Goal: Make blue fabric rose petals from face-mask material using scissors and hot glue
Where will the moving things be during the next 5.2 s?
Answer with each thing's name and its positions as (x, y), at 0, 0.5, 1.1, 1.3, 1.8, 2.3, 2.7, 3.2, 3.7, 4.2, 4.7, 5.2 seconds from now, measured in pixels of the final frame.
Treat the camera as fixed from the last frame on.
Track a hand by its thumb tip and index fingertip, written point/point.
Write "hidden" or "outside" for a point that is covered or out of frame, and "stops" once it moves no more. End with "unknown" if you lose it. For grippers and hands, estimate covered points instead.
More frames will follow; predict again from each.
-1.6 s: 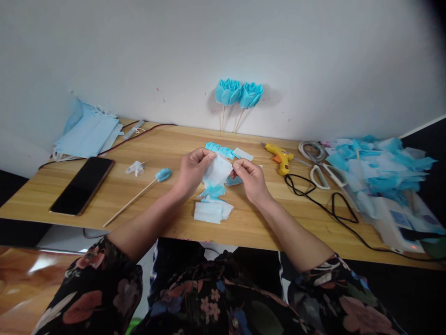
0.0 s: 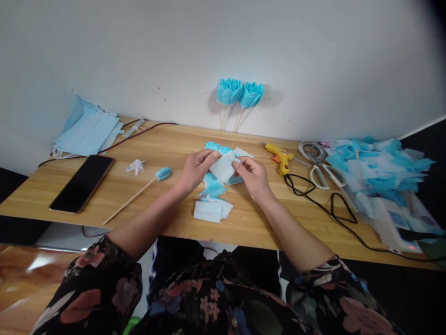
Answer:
small white and blue piece of mask fabric: (224, 167) (228, 168) (224, 165) (222, 163) (225, 167) (225, 161) (229, 169) (231, 168) (233, 173) (236, 172) (230, 180) (226, 179)
left hand: (221, 153)/(222, 164) (227, 162)/(226, 167) (221, 155)/(216, 163) (221, 154)/(215, 163) (224, 157)/(221, 164) (228, 164)/(222, 158) (225, 172)/(225, 167) (229, 168)/(222, 175) (230, 171)/(217, 182) (231, 173)/(217, 183) (232, 174)/(233, 170) (224, 175)/(225, 180)
right hand: (233, 162)/(234, 169) (229, 169)/(228, 150) (224, 172)/(224, 154) (227, 171)/(224, 153) (230, 168)/(228, 153) (234, 163)/(233, 150) (243, 156)/(231, 156) (238, 160)/(237, 165) (237, 161)/(235, 168) (241, 159)/(238, 166) (230, 168)/(227, 172) (226, 174)/(225, 175)

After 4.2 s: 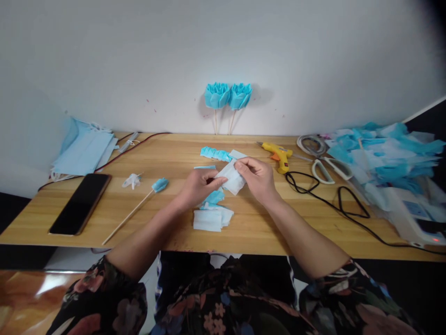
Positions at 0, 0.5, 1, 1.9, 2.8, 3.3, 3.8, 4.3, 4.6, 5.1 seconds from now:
small white and blue piece of mask fabric: (231, 177) (226, 186) (223, 186) (208, 160) (214, 165) (212, 163) (216, 167) (217, 165) stops
left hand: (227, 178)/(214, 190) (228, 180)/(229, 175) (221, 181)/(222, 186) (210, 157)/(209, 162) (219, 167)/(216, 165) (218, 166)/(215, 164) (222, 170)/(217, 167) (218, 170)/(218, 167) (220, 171)/(219, 168) (219, 172)/(218, 155)
right hand: (236, 163)/(234, 171) (225, 174)/(223, 178) (222, 181)/(221, 181) (238, 164)/(231, 149) (228, 170)/(224, 171) (236, 167)/(229, 155) (230, 170)/(224, 172) (228, 170)/(228, 170) (228, 168)/(231, 170) (228, 168)/(229, 156)

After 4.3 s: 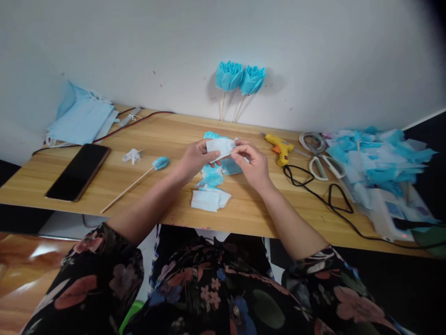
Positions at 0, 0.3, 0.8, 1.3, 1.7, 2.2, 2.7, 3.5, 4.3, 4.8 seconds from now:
left hand: (222, 153)/(221, 150) (223, 154)/(222, 152) (222, 156)/(223, 139) (219, 157)/(226, 140) (218, 160)/(228, 142) (219, 160)/(227, 142) (221, 151)/(220, 130) (225, 151)/(220, 155) (220, 147)/(214, 153) (225, 152)/(219, 158)
right hand: (231, 154)/(231, 155) (232, 153)/(233, 155) (232, 152)/(234, 142) (229, 155)/(229, 136) (228, 158)/(231, 134) (228, 159)/(232, 133) (227, 158)/(229, 138) (225, 160)/(225, 140) (236, 156)/(234, 137) (230, 159)/(224, 161)

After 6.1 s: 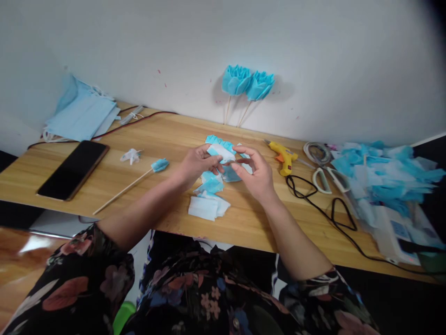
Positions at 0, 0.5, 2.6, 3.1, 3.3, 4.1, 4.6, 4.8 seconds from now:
small white and blue piece of mask fabric: (222, 153) (222, 156) (210, 142) (216, 149) (219, 152) (226, 154) stops
white-handled scissors: (323, 175) (323, 175) hidden (366, 157) (281, 154) (244, 150) stops
left hand: (227, 158)/(224, 157) (227, 161)/(224, 158) (212, 146)/(212, 134) (213, 151)/(222, 146) (216, 154)/(219, 154) (218, 147)/(221, 151) (227, 161)/(221, 165) (226, 160)/(218, 165)
right hand: (233, 164)/(234, 151) (237, 160)/(234, 164) unknown

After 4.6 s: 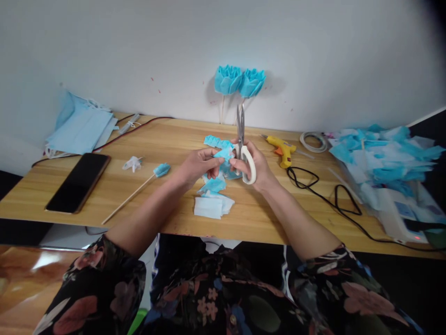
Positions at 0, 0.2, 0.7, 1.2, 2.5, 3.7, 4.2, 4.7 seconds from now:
small white and blue piece of mask fabric: (225, 154) (225, 154) (214, 153) (214, 152) (214, 152) (214, 151) stops
white-handled scissors: (242, 148) (243, 146) (237, 152) (235, 154) (233, 154) (234, 155) (236, 161) (234, 157)
left hand: (227, 159)/(222, 164) (226, 158)/(219, 164) (216, 147)/(209, 157) (214, 151)/(208, 157) (213, 153)/(208, 158) (215, 152)/(211, 157) (220, 151)/(211, 159) (219, 149)/(212, 157)
right hand: (228, 161)/(231, 143) (229, 159)/(232, 141) (229, 165)/(227, 144) (230, 166)/(227, 147) (230, 164)/(228, 149) (231, 166)/(226, 151) (232, 173)/(221, 160) (228, 172)/(224, 154)

